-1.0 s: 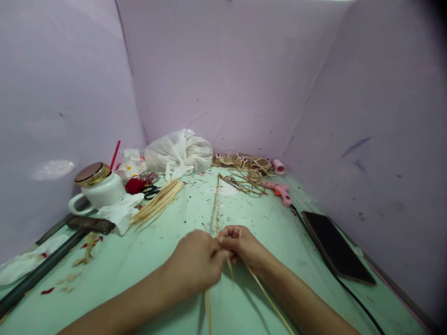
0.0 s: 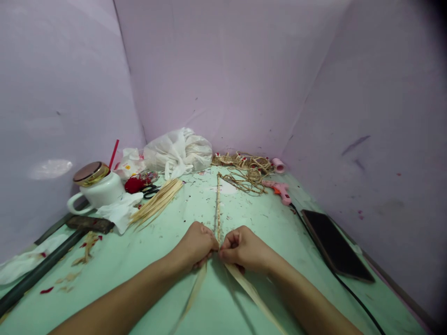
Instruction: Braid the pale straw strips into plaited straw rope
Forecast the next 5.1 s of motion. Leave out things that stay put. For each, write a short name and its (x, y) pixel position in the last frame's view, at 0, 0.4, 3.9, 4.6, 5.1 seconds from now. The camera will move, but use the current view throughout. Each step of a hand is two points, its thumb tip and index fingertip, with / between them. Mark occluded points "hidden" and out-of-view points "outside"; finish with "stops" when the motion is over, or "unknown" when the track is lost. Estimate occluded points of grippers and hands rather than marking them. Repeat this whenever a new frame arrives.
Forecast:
plaited straw rope with loose ends: (219, 230) (220, 230) (227, 200) (241, 202) (235, 201)
right hand: (224, 258)/(226, 260) (226, 255)/(228, 259) (213, 167)/(218, 168) (231, 163)/(235, 163) (224, 162)/(229, 165)

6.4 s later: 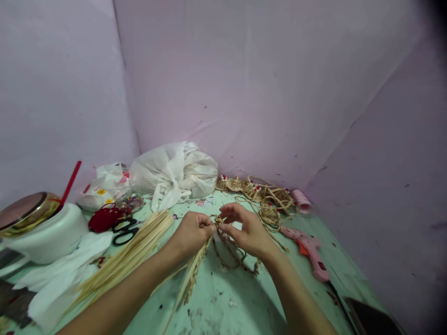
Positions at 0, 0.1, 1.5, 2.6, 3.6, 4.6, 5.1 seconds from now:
plaited straw rope with loose ends: (227, 247) (226, 247) (224, 251) (236, 224) (233, 250) (257, 253) (260, 253)
left hand: (216, 229)/(212, 236) (216, 229)/(211, 236) (210, 230)/(207, 237) (191, 204)/(188, 206) (210, 246)/(212, 247) (204, 214)/(206, 220) (207, 215)/(209, 219)
right hand: (223, 225)/(220, 213) (222, 225)/(219, 216) (222, 230)/(226, 234) (258, 202)/(252, 195) (222, 216)/(223, 224) (207, 224)/(206, 229) (206, 232)/(213, 236)

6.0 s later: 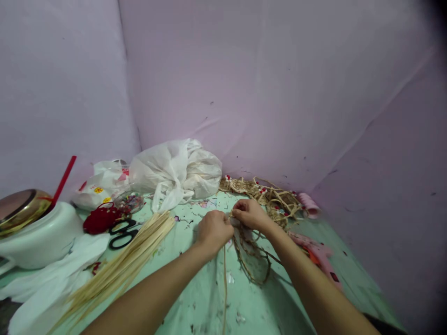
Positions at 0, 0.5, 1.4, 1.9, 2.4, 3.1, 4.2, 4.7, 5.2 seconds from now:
plaited straw rope with loose ends: (244, 251) (238, 249) (235, 260) (240, 228) (268, 245) (285, 245) stops
left hand: (226, 223)/(226, 227) (222, 220)/(222, 218) stops
right hand: (236, 213)/(234, 215) (230, 207)/(228, 211) (238, 229)/(233, 232) (252, 249)/(252, 246) (286, 210)/(282, 205) (231, 218)/(230, 217) (228, 218)/(226, 222) (231, 220)/(231, 218) (232, 218)/(233, 219)

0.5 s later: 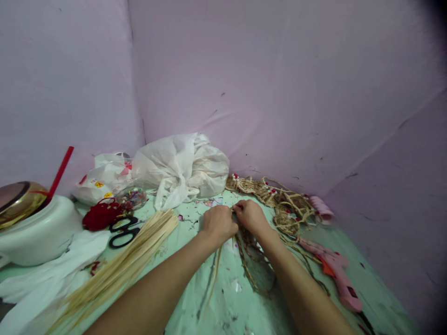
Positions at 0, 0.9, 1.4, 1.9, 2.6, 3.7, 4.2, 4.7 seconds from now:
plaited straw rope with loose ends: (244, 253) (241, 265) (248, 231) (283, 255) (297, 253) (292, 253) (296, 255) (296, 255)
right hand: (236, 208)/(234, 211) (245, 232)/(239, 234) (261, 255)/(260, 252) (305, 217)/(300, 210) (238, 220)/(237, 219) (235, 220)/(233, 223) (238, 222)/(238, 220) (239, 220)/(241, 222)

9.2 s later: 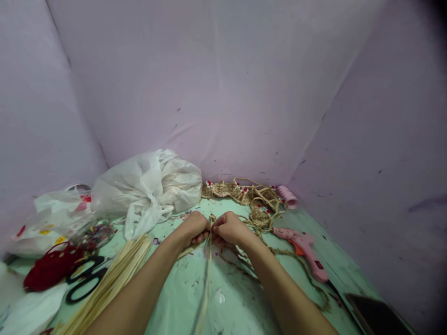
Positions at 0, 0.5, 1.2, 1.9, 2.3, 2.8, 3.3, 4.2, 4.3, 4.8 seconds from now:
plaited straw rope with loose ends: (230, 258) (231, 258) (233, 259) (233, 259) (233, 259) (232, 261) (233, 262) (242, 260) (242, 261) (245, 258)
single pale straw strip: (207, 279) (202, 278) (202, 279) (199, 279) (198, 280) (197, 282) (194, 289) (196, 282) (197, 283) (194, 285)
left hand: (210, 230)/(207, 236) (210, 228)/(204, 229) (210, 229)/(205, 229) (210, 229)/(205, 230) (209, 230)/(206, 231) (205, 232)/(204, 235) (218, 240)/(217, 239) (214, 232)/(210, 230) unknown
right hand: (216, 234)/(212, 238) (221, 229)/(215, 227) (214, 228)/(214, 234) (218, 230)/(214, 231) (212, 229)/(215, 230) (211, 229)/(213, 229) (217, 232)/(219, 230) (221, 232)/(220, 233) (221, 233)/(220, 235) (220, 224)/(223, 231)

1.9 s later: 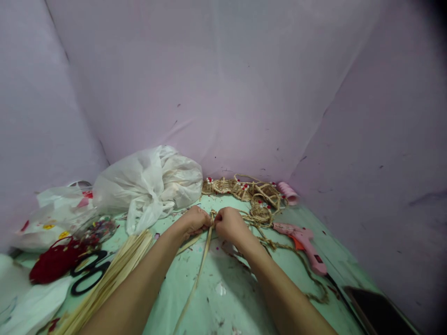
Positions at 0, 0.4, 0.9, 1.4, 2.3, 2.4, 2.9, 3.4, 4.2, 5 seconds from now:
plaited straw rope with loose ends: (234, 253) (233, 254) (233, 255) (234, 256) (242, 255) (242, 255) (245, 252) (241, 252) (241, 252) (244, 255)
single pale straw strip: (200, 273) (199, 273) (198, 275) (196, 281) (198, 275) (198, 276) (195, 278) (196, 278) hidden hidden
left hand: (211, 224)/(206, 225) (210, 226)/(207, 226) (206, 227)/(205, 230) (219, 235)/(218, 234) (215, 227)/(211, 225) unknown
right hand: (218, 225)/(214, 226) (212, 224)/(215, 226) (211, 225)/(214, 225) (218, 228)/(220, 225) (222, 227)/(220, 228) (222, 228)/(221, 230) (221, 220)/(223, 226) (216, 228)/(217, 228) (217, 228)/(219, 228) (221, 231)/(222, 235)

